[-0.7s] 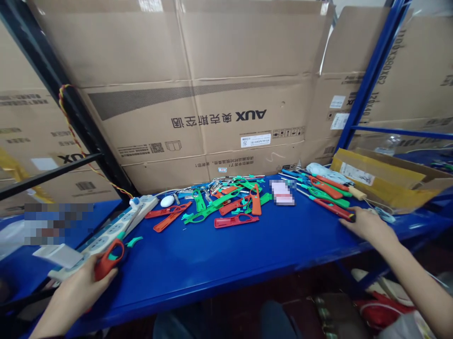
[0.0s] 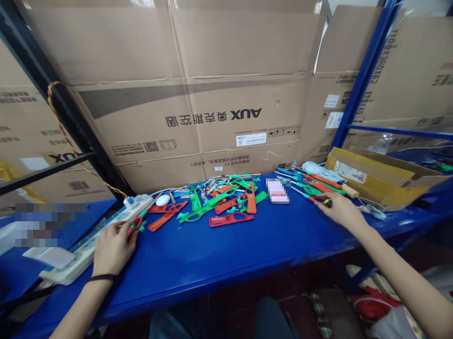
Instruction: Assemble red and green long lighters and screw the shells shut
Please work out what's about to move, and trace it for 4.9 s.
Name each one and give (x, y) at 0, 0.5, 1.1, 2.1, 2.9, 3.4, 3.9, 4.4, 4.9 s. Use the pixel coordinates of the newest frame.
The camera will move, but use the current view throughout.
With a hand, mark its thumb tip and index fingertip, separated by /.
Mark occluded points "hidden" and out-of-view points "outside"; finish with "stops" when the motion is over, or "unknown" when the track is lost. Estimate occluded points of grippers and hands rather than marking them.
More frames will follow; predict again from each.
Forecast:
red long lighter: (134, 226) (128, 233) stops
black and yellow screwdriver: (329, 202) (294, 199) (275, 204) stops
green lighter shell half: (216, 201) (216, 201) (220, 197) (212, 186) (224, 203) (220, 221) (216, 241) (217, 228) (217, 228)
green lighter shell half: (241, 184) (241, 184) (241, 184) (239, 178) (240, 160) (226, 227) (221, 208) (220, 200) (220, 202)
left hand: (138, 230)/(136, 223) (190, 239)/(189, 226) (212, 200)/(213, 200) (206, 196)/(207, 203) (210, 207)/(208, 216) unknown
right hand: (317, 202)/(318, 198) (284, 200)/(285, 201) (264, 207)/(268, 206) (248, 180)/(245, 177) (250, 162)/(252, 159) (246, 233)/(247, 236) (240, 209)/(238, 211) stops

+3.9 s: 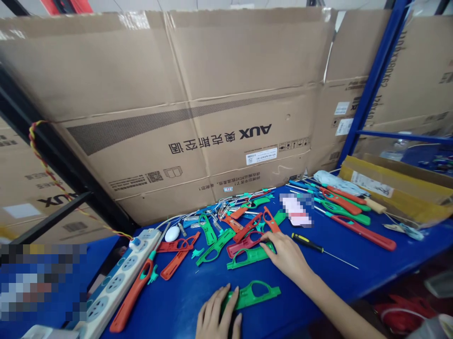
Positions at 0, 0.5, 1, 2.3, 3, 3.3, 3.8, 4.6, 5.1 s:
green lighter shell half: (251, 256) (256, 257) (267, 269) stops
metal lighter nozzle tube with wires: hidden hidden (227, 197) (216, 225) (242, 255) (256, 251) (254, 230) (263, 251) (263, 272)
left hand: (236, 308)/(238, 286) (223, 219)/(224, 220) (220, 196)/(218, 197) (206, 205)/(204, 207) (200, 256)/(219, 265) (203, 262)/(224, 259) (234, 275)/(260, 289) (230, 276)/(232, 276) (232, 271)/(231, 270)
right hand: (263, 241)/(261, 243) (268, 243)/(264, 243) (266, 243)/(263, 245) (212, 254)/(210, 231) (264, 263)/(255, 259) (274, 259)/(269, 261) (267, 242)/(265, 246) (280, 258)/(283, 265) (278, 267)/(292, 291)

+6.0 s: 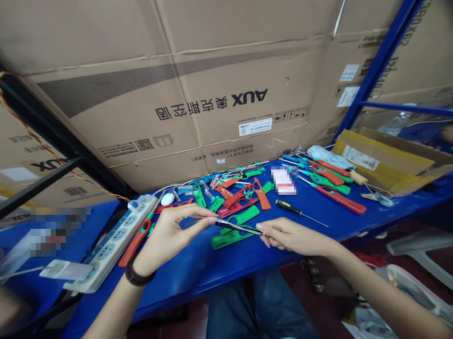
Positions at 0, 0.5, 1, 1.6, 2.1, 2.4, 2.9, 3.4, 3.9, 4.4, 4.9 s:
metal lighter nozzle tube with wires: (243, 227) (244, 227) (245, 236) (253, 240) (252, 236) (249, 237) (250, 245) (254, 251) (257, 253) (258, 265) (254, 246)
left hand: (215, 222)/(217, 221) (214, 221)/(215, 221) (215, 230)/(218, 229) (240, 237)/(243, 239) (236, 234)/(239, 235) (233, 239)/(237, 237) (234, 253)/(241, 245) (240, 261)/(248, 252) (243, 260)/(249, 254) (250, 273)/(258, 272) (247, 256)/(250, 236)
right hand: (256, 224)/(267, 247) (257, 223)/(268, 246) (258, 244)/(262, 249) (254, 248)/(250, 235) (253, 241)/(256, 238) (257, 240)/(253, 236) (262, 249)/(257, 239) (261, 253)/(258, 247) (261, 257)/(260, 252) (262, 270)/(259, 263) (256, 250)/(256, 247)

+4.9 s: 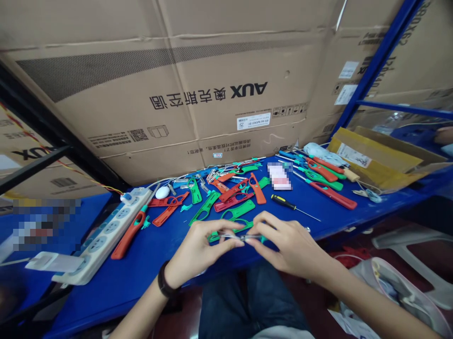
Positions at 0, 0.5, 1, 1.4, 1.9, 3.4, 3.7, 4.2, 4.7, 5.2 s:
green lighter shell half: (232, 228) (230, 231) (229, 239) (227, 242) (227, 242) (231, 240) stops
metal lighter nozzle tube with wires: (249, 238) (263, 227) (265, 225) (266, 223) (269, 223) (276, 229) (273, 236) (271, 235) stops
left hand: (242, 249)/(245, 229) (222, 243)/(222, 224) (217, 248)/(218, 234) (214, 251)/(217, 237) (218, 252)/(221, 237) (224, 249)/(232, 237) stops
right hand: (252, 242)/(251, 240) (255, 228)/(250, 227) (253, 226)/(253, 228) (252, 232)/(250, 231) (251, 231)/(251, 230) (255, 235)/(254, 234) (245, 238)/(248, 237) (244, 235)/(247, 238) (244, 233)/(243, 234) (245, 237)/(246, 237)

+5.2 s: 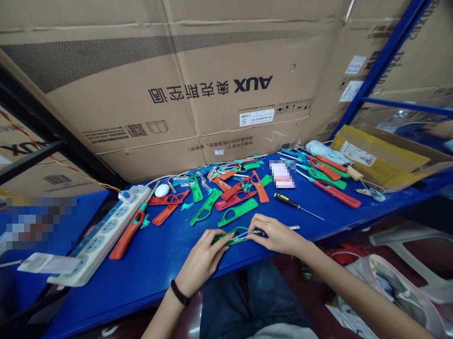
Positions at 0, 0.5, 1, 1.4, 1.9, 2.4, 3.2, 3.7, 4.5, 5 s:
metal lighter nozzle tube with wires: (273, 231) (275, 231) (276, 229) (273, 230) (271, 230) (273, 230) (273, 230) (278, 224) (280, 222) (280, 221)
left hand: (227, 247)/(237, 235) (227, 247)/(237, 240) (223, 248)/(237, 243) (223, 247)/(236, 242) (222, 243)/(234, 239) (222, 243)/(233, 240) (225, 244)/(236, 239) (228, 243)/(237, 236) (189, 206)/(185, 204) (203, 184)/(199, 187)
right hand: (248, 236)/(249, 236) (250, 237)/(250, 237) (252, 238)/(245, 242) (256, 238)/(244, 233) (259, 232)/(254, 231) (260, 234)/(256, 234) (248, 241)/(243, 232) (241, 239)/(243, 237) (243, 232)/(236, 231) (239, 232)/(233, 231)

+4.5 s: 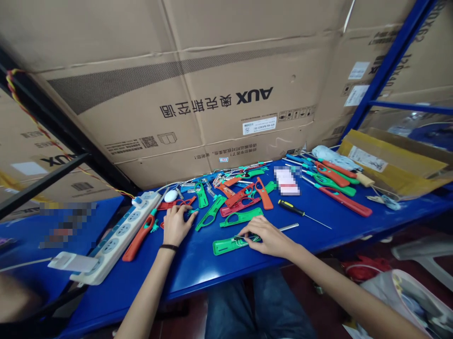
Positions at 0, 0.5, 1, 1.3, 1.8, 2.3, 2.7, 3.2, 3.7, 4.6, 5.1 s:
small translucent lighter gas tank: hidden (206, 191) (206, 189) (217, 215) (226, 240) (228, 241) (227, 240) (228, 241) (228, 241) (231, 241) (227, 245)
left hand: (195, 212)/(191, 209) (208, 190)/(205, 193) (209, 191)/(206, 192) (215, 217)/(218, 214) (221, 246)/(226, 238) (222, 246)/(228, 239) (221, 245)/(227, 238) (222, 246)/(228, 239) (224, 246)/(230, 238) (229, 245)/(235, 240) (226, 249)/(230, 243)

